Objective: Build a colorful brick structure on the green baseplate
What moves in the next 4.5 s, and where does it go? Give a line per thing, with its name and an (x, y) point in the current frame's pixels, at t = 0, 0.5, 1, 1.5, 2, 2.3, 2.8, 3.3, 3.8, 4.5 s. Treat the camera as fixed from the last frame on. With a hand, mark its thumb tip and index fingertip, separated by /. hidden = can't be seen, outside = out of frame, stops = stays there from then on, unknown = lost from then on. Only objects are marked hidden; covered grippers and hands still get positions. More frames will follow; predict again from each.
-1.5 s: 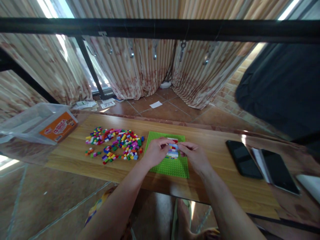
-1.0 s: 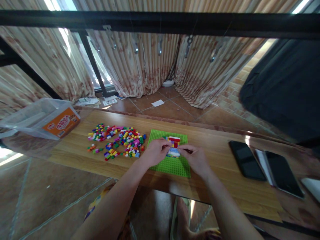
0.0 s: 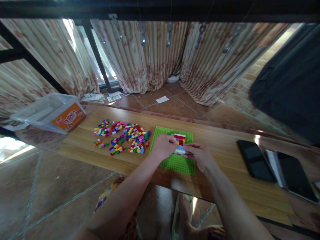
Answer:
yellow brick: hidden hidden hidden hidden hidden hidden hidden (169, 133) (186, 137) (182, 140)
left hand: (174, 144)/(177, 148) (175, 145)/(177, 149) (175, 145)/(177, 147) (175, 147)/(177, 147) (134, 131)/(137, 130) (129, 132)/(129, 133) (127, 132)/(128, 132) (167, 136)/(170, 134) (172, 135)/(176, 129) (178, 137)/(178, 132)
right hand: (182, 146)/(185, 147) (182, 147)/(184, 148) (182, 148)/(185, 148) (184, 148)/(185, 149) (187, 141)/(188, 143) (185, 141)/(186, 143) (187, 140)/(186, 141) (183, 139)/(181, 135) (189, 139)/(186, 137) (184, 142)/(185, 138)

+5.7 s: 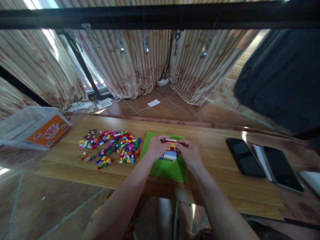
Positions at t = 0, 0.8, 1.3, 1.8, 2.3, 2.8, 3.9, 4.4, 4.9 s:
left hand: (170, 143)/(171, 139) (172, 143)/(171, 140) (173, 143)/(170, 140) (172, 143)/(170, 140) (172, 143)/(171, 141) (167, 140)/(167, 135) (107, 150)/(109, 148) (109, 148)/(111, 147) (125, 142)/(125, 143)
right hand: (174, 143)/(175, 142) (176, 141)/(177, 144) (178, 140)/(178, 144) (173, 142)/(175, 143) (172, 142)/(175, 143) (181, 138)/(181, 143) unknown

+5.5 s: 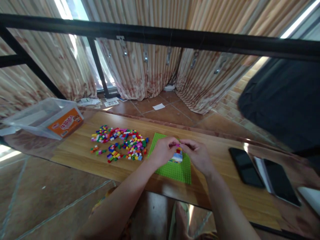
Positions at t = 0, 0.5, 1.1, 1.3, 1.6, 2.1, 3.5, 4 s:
pink brick: (178, 145) (180, 151) stops
left hand: (177, 146)/(180, 147) (171, 143)/(173, 141) (177, 146)/(176, 141) (177, 147)/(176, 142) (178, 147)/(176, 142) (176, 147)/(176, 140) (104, 137)/(106, 133) (112, 134)/(116, 132)
right hand: (180, 145)/(178, 142) (182, 152)/(180, 152) (180, 150)/(180, 151) (180, 149)/(181, 151) (181, 148)/(182, 150) (182, 148)/(183, 151) (182, 147)/(182, 150) (181, 147)/(181, 148)

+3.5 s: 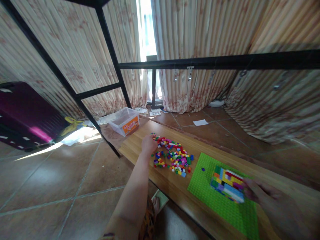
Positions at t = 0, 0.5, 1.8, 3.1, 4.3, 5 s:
red brick: hidden hidden (223, 163) (203, 154) (234, 183) (237, 186)
left hand: (154, 142)/(156, 138) (160, 141)/(163, 139) (228, 160)/(224, 164) (202, 152)/(201, 151) (230, 177)/(230, 182) (229, 179)/(229, 184)
right hand: (247, 180)/(246, 185) (245, 180)/(242, 181) (229, 165)/(224, 162) (202, 164)/(198, 161) (242, 188)/(237, 185) (242, 189)/(245, 192)

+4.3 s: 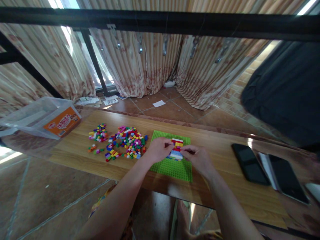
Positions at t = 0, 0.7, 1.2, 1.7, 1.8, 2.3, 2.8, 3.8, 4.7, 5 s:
pink brick: hidden hidden hidden hidden hidden hidden hidden (158, 136) (159, 135) (174, 140)
left hand: (173, 146)/(173, 150) (173, 147)/(173, 151) (165, 141)/(167, 145) (118, 138)/(122, 136) (120, 140)/(125, 138) (122, 129)/(124, 128) (122, 132)/(126, 130) (158, 137)/(157, 135) (161, 138)/(160, 135) (175, 141)/(176, 141)
right hand: (181, 151)/(179, 150) (180, 151)/(183, 153) (188, 146)/(191, 149) (186, 144)/(189, 145) (184, 143)/(186, 145) (180, 143)/(181, 144) (180, 143)/(181, 144) (160, 141)/(159, 144) (166, 138)/(162, 137) (176, 143)/(173, 140)

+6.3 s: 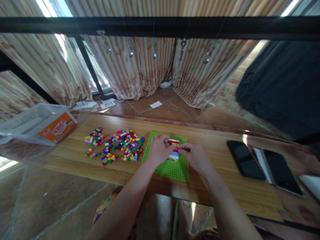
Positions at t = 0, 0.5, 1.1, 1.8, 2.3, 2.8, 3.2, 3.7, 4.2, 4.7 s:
green baseplate with brick structure: (167, 156) (167, 156) (167, 156) (168, 158) (181, 159) (182, 158) stops
left hand: (173, 145)/(169, 139) (172, 146)/(169, 139) (174, 147)/(169, 140) (165, 143)/(162, 137) (167, 145)/(167, 140) (168, 147)/(168, 140) (166, 147)/(165, 139) (155, 148)/(154, 140) (153, 148)/(154, 140) (155, 150)/(157, 143)
right hand: (179, 150)/(176, 151) (176, 147)/(178, 150) (175, 148)/(179, 150) (182, 146)/(179, 150) (197, 142)/(194, 142) (198, 143)/(195, 143) (207, 144)/(203, 145) unknown

